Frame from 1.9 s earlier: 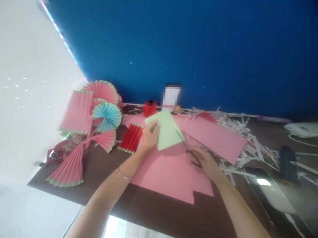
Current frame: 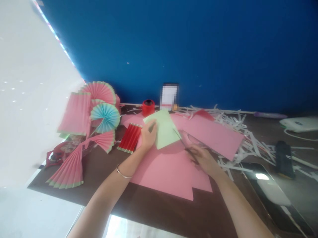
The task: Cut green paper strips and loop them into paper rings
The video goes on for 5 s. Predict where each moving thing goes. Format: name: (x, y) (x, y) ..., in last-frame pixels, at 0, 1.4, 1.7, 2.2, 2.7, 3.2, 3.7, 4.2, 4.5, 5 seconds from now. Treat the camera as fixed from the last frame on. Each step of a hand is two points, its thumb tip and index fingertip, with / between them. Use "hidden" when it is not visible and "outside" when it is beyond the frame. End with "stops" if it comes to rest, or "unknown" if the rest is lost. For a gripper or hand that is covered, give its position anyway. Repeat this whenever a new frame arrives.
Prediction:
light green paper sheet: (164, 130) (169, 132) (169, 133) (169, 133) (169, 133) (169, 133) (169, 133) (171, 135) stops
left hand: (156, 124)/(157, 120) (161, 126)/(161, 123) (162, 127)/(163, 123) (162, 127)/(162, 123) (161, 127)/(163, 124) (161, 128)/(162, 124) (161, 128)/(162, 124) (164, 130)/(165, 125) (164, 129)/(165, 125) (166, 131)/(168, 127)

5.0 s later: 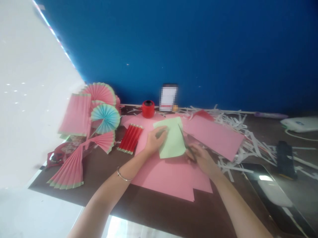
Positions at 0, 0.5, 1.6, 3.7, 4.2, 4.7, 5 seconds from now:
light green paper sheet: (171, 138) (171, 138) (174, 141) (137, 119) stops
black-handled scissors: (186, 145) (186, 145) (188, 145) (204, 126) stops
thin roll of tape: hidden hidden hidden (199, 139) (226, 143) (282, 202) (280, 214)
green paper strip: hidden hidden hidden (178, 135) (178, 135) (178, 136) (166, 148)
left hand: (166, 132)/(168, 127) (166, 132)/(168, 128) (169, 135)/(172, 131) (155, 141)/(158, 135) (160, 138)/(162, 137) (171, 124)/(171, 125) (162, 130)/(160, 129)
right hand: (185, 150)/(186, 149) (184, 149)/(185, 149) (187, 149)/(185, 147) (199, 140)/(197, 140) (234, 143)/(230, 141) (287, 196)/(278, 191) (294, 209)/(287, 199)

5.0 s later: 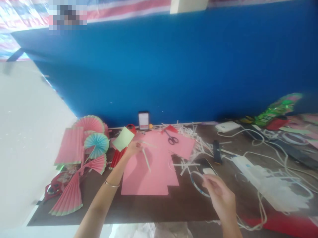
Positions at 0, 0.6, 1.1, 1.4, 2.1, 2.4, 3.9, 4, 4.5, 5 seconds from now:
thin roll of tape: (201, 184) (197, 192) (166, 179) (155, 173) (161, 171) (158, 172) (142, 163) (142, 164) (142, 164) (143, 161)
green paper strip: (147, 159) (144, 170) stops
green paper strip: (145, 143) (147, 142) (144, 157) (142, 163) (148, 159) (141, 158) (136, 157) stops
left hand: (143, 146)/(142, 145) (146, 143)/(145, 143) (144, 158)/(144, 158) (143, 164)/(145, 163) (144, 159)/(148, 158) (140, 157)/(141, 157) (137, 156)/(142, 155) (137, 156)/(142, 155) (136, 156)/(140, 158) (131, 154)/(135, 156)
right hand: (204, 179)/(204, 175) (198, 184)/(197, 183) (161, 169)/(162, 171) (148, 168)/(149, 171) (153, 164)/(152, 166) (150, 165)/(150, 169) (138, 154)/(139, 152) (137, 155)/(139, 152) (138, 156)/(138, 153) (141, 158)/(138, 159)

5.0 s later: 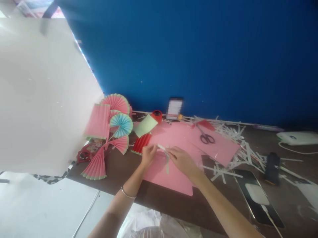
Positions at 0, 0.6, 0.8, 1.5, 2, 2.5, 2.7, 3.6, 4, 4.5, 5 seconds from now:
thin roll of tape: (170, 156) hidden hidden hidden hidden hidden hidden hidden hidden (176, 157) (181, 158)
green paper strip: (160, 147) (159, 146) (159, 146) (159, 145) (160, 146) (158, 145) (158, 145) (155, 143) (154, 143) (155, 143) (142, 135)
left hand: (157, 144)/(160, 147) (153, 142)/(156, 146) (153, 141)/(156, 145) (152, 140)/(155, 144) (160, 145)/(163, 145) (156, 143)/(159, 145) (155, 142)/(158, 144) (159, 144)/(160, 144) (157, 143)/(157, 143) (155, 142)/(156, 141) (147, 141)/(139, 133)
right hand: (169, 152)/(163, 151) (175, 155)/(165, 150) (175, 156)/(166, 150) (174, 156)/(164, 150) (173, 157)/(163, 148) (176, 157)/(166, 150) (176, 156)/(166, 150) (175, 157)/(165, 150) (176, 156)/(165, 150) (171, 154)/(169, 147) (177, 153)/(173, 153)

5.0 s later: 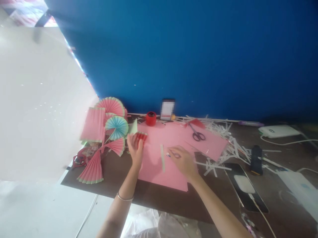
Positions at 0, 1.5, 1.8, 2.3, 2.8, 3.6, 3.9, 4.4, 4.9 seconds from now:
thin roll of tape: (174, 155) (179, 171) (179, 169) (194, 168) (192, 171) (185, 171) (189, 175) (182, 175) (176, 168)
green paper strip: (162, 158) (162, 158) (162, 158) (162, 158) (162, 158) (171, 154) (168, 152) (165, 151) (163, 148)
green paper strip: (137, 136) (156, 158) (156, 158) (156, 147) hidden hidden hidden hidden hidden
left hand: (142, 141)/(134, 134) (170, 161)/(174, 162) (169, 162)/(173, 164) (158, 142)/(161, 146) (158, 141)/(158, 139) (158, 145)/(156, 146) (156, 143)/(155, 142) (157, 144)/(152, 141) (158, 144)/(152, 140)
right hand: (170, 151)/(167, 151) (176, 160)/(174, 163) (175, 161)/(174, 163) (189, 161)/(186, 159) (189, 165)/(186, 164) (187, 160)/(186, 157) (190, 161)/(189, 157) (182, 161)/(181, 159) (177, 155)/(177, 152)

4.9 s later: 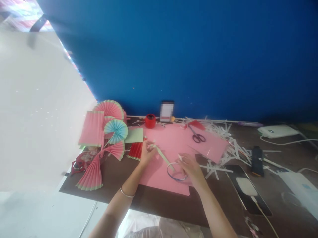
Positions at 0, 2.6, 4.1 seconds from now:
black-handled scissors: (197, 136) (196, 151) (170, 169)
thin roll of tape: (177, 171) (184, 173) (184, 173)
left hand: (158, 147)/(152, 144) (159, 150)/(157, 141) (165, 160)/(162, 144)
right hand: (178, 159)/(178, 155) (193, 148)/(194, 154) (166, 163)/(165, 168)

